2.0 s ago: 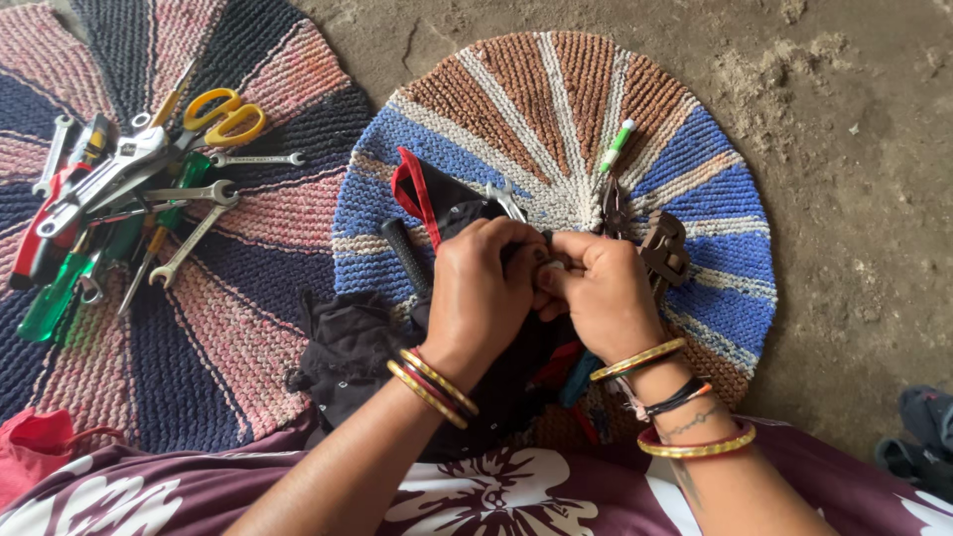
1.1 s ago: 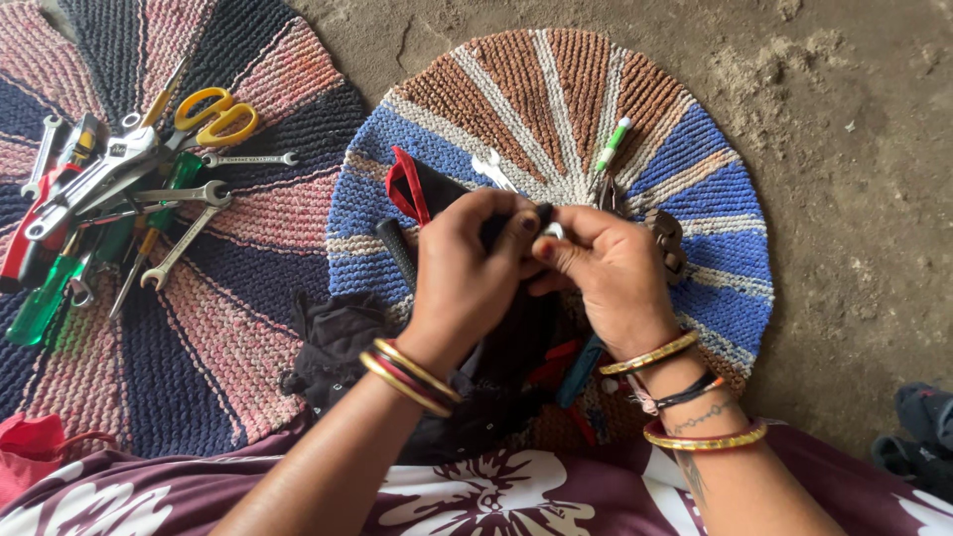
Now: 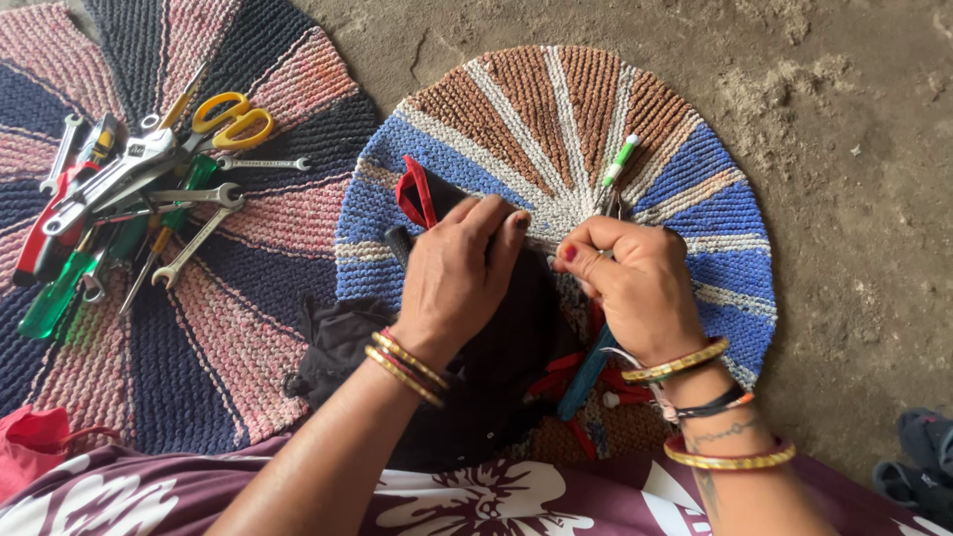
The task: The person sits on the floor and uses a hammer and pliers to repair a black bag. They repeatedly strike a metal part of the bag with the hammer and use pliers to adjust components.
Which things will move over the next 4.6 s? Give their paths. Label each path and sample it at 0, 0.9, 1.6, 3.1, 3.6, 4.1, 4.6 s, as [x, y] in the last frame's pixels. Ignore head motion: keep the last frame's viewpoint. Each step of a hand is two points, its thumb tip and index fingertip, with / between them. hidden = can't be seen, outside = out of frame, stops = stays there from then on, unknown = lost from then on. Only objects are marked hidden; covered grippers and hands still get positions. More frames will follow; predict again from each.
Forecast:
small silver open-ended spanner: [539, 247] [479, 260] [497, 225] [512, 235] [511, 235] [519, 233] [531, 237]
left hand: [518, 221]/[507, 227] [440, 183]/[453, 236] [410, 162]/[428, 190] [481, 194]/[476, 184] [478, 194]/[470, 186] [488, 197]/[482, 190] [504, 210]/[497, 202]
right hand: [564, 248]/[557, 263] [499, 273]/[504, 289] [531, 250]/[509, 234] [520, 274]/[508, 223] [521, 273]/[506, 223] [530, 265]/[515, 220] [536, 265]/[521, 222]

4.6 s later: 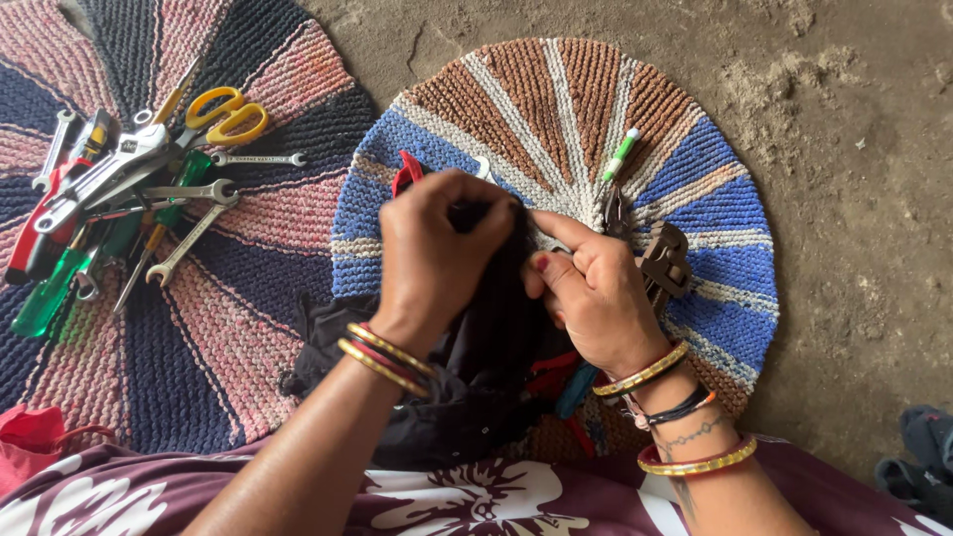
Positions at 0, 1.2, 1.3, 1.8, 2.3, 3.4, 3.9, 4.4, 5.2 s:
small silver open-ended spanner: [533, 231] [544, 238] [544, 238] [548, 235] [548, 233] [537, 219] [526, 224] [530, 224] [514, 203]
left hand: [506, 204]/[498, 195] [524, 234]/[517, 219] [531, 244]/[523, 225] [533, 239]/[524, 219] [531, 235]/[523, 217] [518, 220]/[524, 207] [490, 199]/[492, 188] [495, 200]/[493, 184] [542, 244]/[534, 228]
right hand: [539, 260]/[523, 215] [546, 261]/[516, 219] [546, 260]/[517, 214] [548, 251]/[520, 210] [549, 255]/[524, 213] [577, 238]/[554, 228] [563, 240]/[545, 231] [567, 240]/[546, 229] [570, 230]/[553, 226]

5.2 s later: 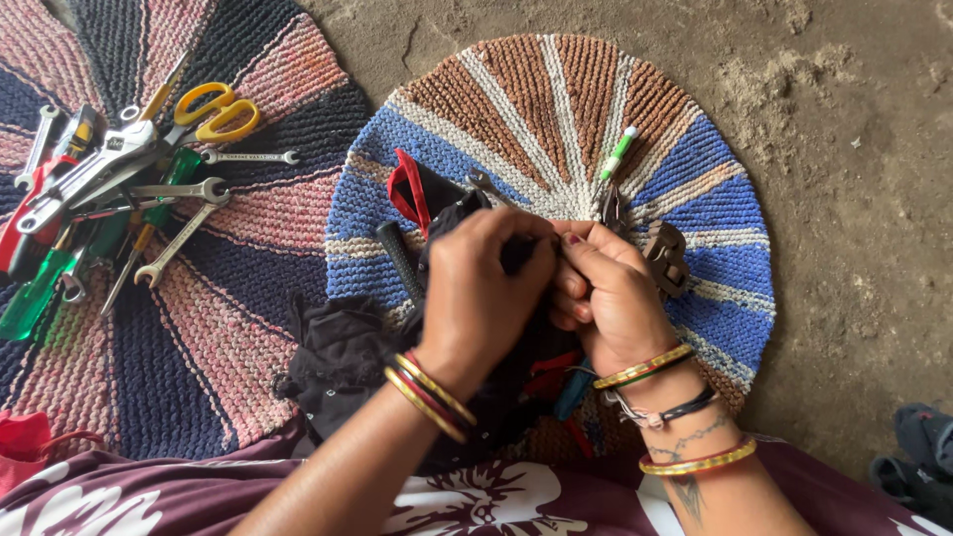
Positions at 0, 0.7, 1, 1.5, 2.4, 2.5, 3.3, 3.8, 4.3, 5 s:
small silver open-ended spanner: [514, 207] [522, 217] [557, 232] [571, 227] [562, 228] [541, 231] [586, 222] [554, 222] [540, 229] [533, 244]
black cloth rag: [447, 354] [460, 346] [461, 352] [453, 354] [453, 349] [451, 349] [444, 354] [425, 347] [420, 346] [443, 351]
left hand: [542, 249]/[534, 233] [472, 197]/[464, 184] [523, 219]/[527, 204] [547, 236]/[549, 219] [526, 241]/[531, 234] [510, 217]/[517, 215] [538, 237]/[510, 223] [558, 266]/[556, 245] [549, 264]/[554, 251] [509, 227]/[513, 224]
right hand: [570, 236]/[552, 231] [557, 242]/[544, 230] [563, 237]/[570, 229] [577, 224]/[578, 224] [588, 212]/[601, 186] [575, 221]/[580, 208] [567, 220]/[552, 225] [615, 202]/[536, 209] [625, 208]/[537, 229] [595, 212]/[512, 235]

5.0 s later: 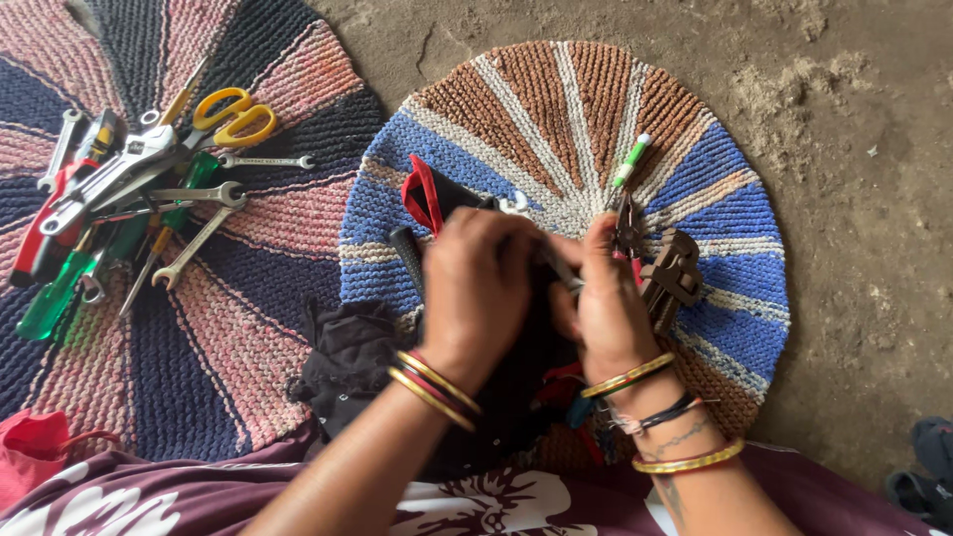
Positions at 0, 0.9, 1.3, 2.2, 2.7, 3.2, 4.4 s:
small silver open-ended spanner: [546, 250] [545, 258] [524, 237] [544, 254] [516, 248] [486, 272] [584, 302]
black cloth rag: [454, 357] [468, 360] [468, 353] [462, 357] [466, 351] [463, 357] [473, 412]
left hand: [523, 232]/[526, 230] [526, 234]/[525, 230] [494, 198]/[489, 185] [514, 231]/[501, 196] [466, 183]/[470, 194] [424, 148]/[440, 213] [534, 245]/[521, 240]
right hand: [610, 218]/[525, 240] [611, 219]/[518, 255] [540, 251]/[523, 246] [576, 253]/[569, 250] [535, 251]/[548, 259] [503, 280]/[497, 281] [629, 312]/[610, 337]

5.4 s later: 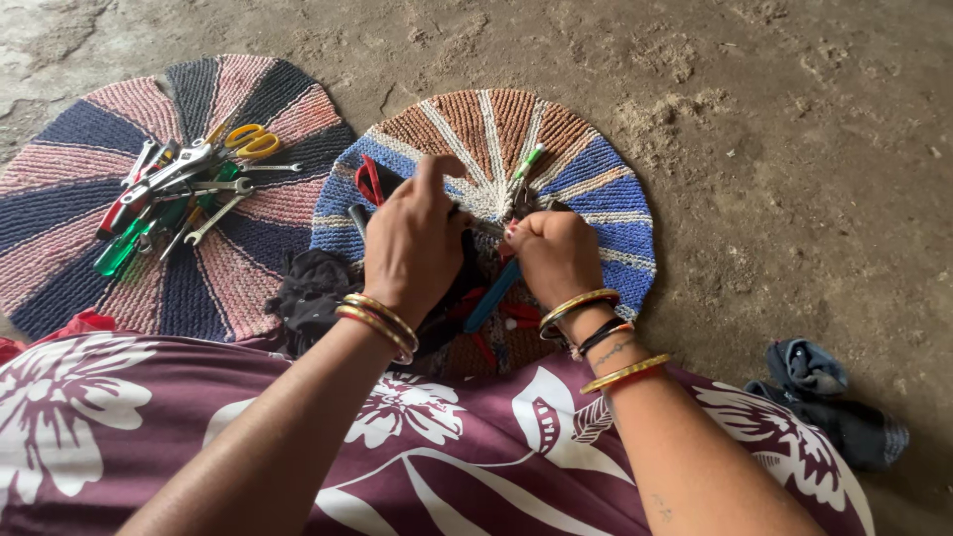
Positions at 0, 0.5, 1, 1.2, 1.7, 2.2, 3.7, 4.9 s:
small silver open-ended spanner: [488, 226] [498, 225] [481, 223] [495, 234] [491, 228] [473, 231] [516, 217] [479, 229]
black cloth rag: [390, 295] [405, 302] [395, 315] [396, 315] [368, 302] [383, 301] [375, 304] [398, 304]
left hand: [463, 214]/[447, 171] [453, 234]/[488, 183] [455, 202]/[460, 147] [454, 227]/[481, 192] [479, 207]/[475, 203] [439, 187]/[444, 185] [502, 190]/[500, 187] [472, 174]/[439, 175]
right hand: [511, 229]/[506, 245] [524, 218]/[522, 228] [510, 225]/[498, 244] [520, 227]/[513, 240] [502, 220]/[500, 237] [489, 221]/[491, 224] [517, 237]/[490, 240] [482, 252]/[472, 262]

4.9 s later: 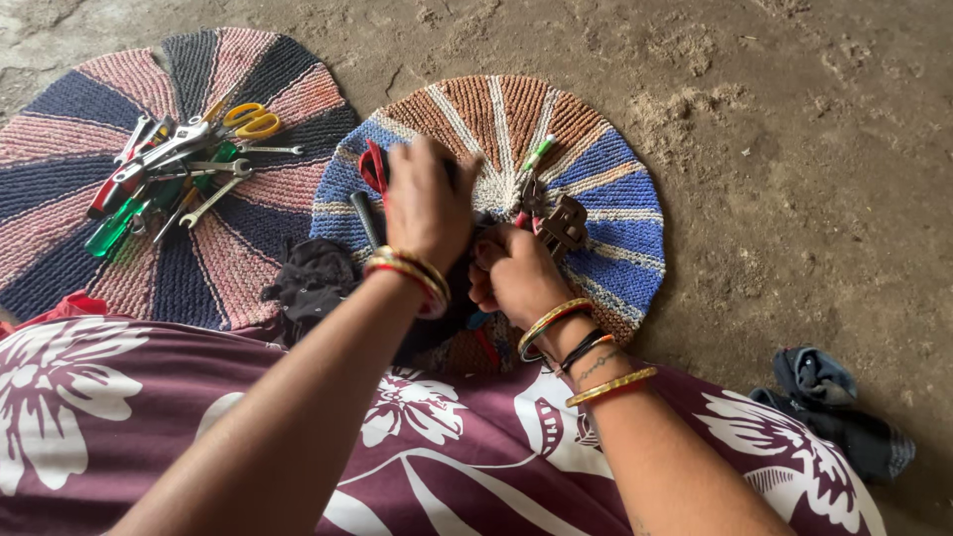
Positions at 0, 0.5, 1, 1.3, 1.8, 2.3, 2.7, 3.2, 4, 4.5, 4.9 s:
small silver open-ended spanner: [479, 220] [481, 209] [485, 201] [485, 186] [491, 207] [462, 198] [477, 231] [489, 237] [484, 231] [475, 224] [480, 218]
black cloth rag: [395, 295] [412, 293] [416, 294] [372, 291] [369, 293] [417, 282] [423, 295] stops
left hand: [475, 163]/[439, 163] [465, 173]/[463, 165] [465, 170]/[470, 169] [495, 213]/[497, 205] [488, 217]/[486, 205] [414, 146]/[417, 143] [453, 167]/[443, 169] [470, 195]/[446, 200] [466, 178]/[467, 186] [442, 156]/[457, 172] [436, 160]/[439, 178]
right hand: [482, 243]/[472, 254] [493, 226]/[485, 226] [502, 224]/[493, 226] [507, 219]/[497, 222] [499, 222]/[489, 225] [492, 226]/[486, 232] [512, 235]/[500, 233] [504, 230]/[516, 233] [492, 235]/[490, 242] [478, 233]/[479, 248] [498, 223]/[507, 233]

